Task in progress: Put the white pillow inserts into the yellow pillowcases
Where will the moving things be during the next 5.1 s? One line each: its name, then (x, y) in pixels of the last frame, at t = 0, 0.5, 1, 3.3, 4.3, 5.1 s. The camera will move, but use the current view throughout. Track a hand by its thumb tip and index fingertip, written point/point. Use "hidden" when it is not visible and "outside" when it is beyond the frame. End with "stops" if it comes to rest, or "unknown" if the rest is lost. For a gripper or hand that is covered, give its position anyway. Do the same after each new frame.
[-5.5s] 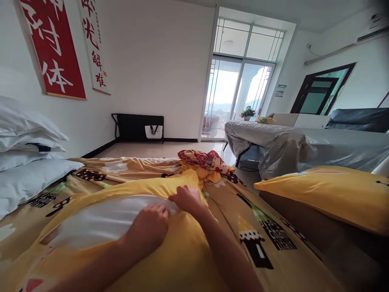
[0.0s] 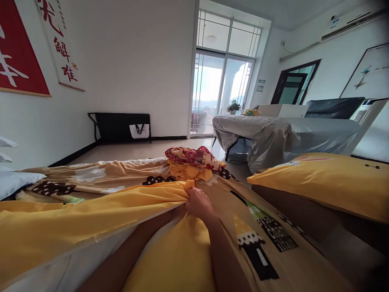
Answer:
yellow pillowcase: (128, 231) (129, 230) (126, 231) (131, 243) (133, 237) (127, 236)
white pillow insert: hidden (72, 265) (71, 270) (52, 275) (60, 274) (61, 271)
right hand: (191, 202)/(186, 201) (187, 198)/(180, 190) (187, 199)/(179, 192) (185, 193)/(179, 187) (186, 199)/(188, 203) (182, 197)/(180, 200)

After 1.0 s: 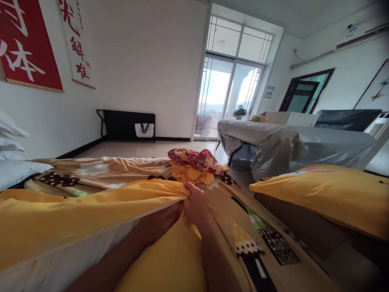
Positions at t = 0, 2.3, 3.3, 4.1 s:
yellow pillowcase: (125, 227) (129, 239) (131, 234) (126, 232)
white pillow insert: (70, 260) (52, 262) (60, 262) (61, 260)
left hand: (178, 219)/(185, 205) (178, 221)/(184, 218) (181, 213)/(186, 199) (174, 220)/(176, 213)
right hand: (187, 200)/(179, 193) (185, 195)/(180, 188) (186, 200)/(188, 205) (182, 198)/(180, 201)

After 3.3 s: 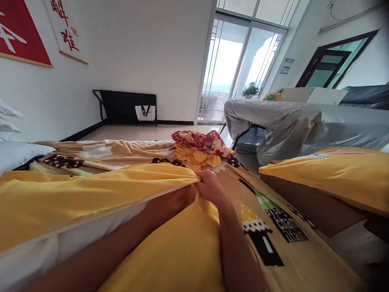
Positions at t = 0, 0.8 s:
left hand: (191, 196)/(195, 181) (183, 202)/(185, 195)
right hand: (195, 182)/(198, 187) (191, 181)/(189, 183)

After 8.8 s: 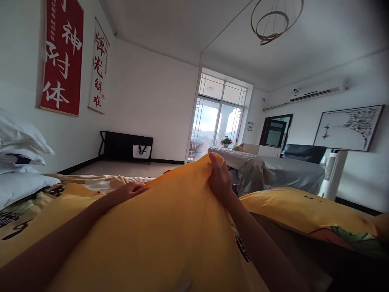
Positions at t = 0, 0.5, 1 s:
yellow pillowcase: (143, 231) (121, 192) (119, 214)
left hand: (152, 187)/(147, 197) (134, 140)/(116, 146) (130, 173)/(132, 169)
right hand: (212, 168)/(205, 154) (209, 148)/(213, 136) (194, 157)/(196, 146)

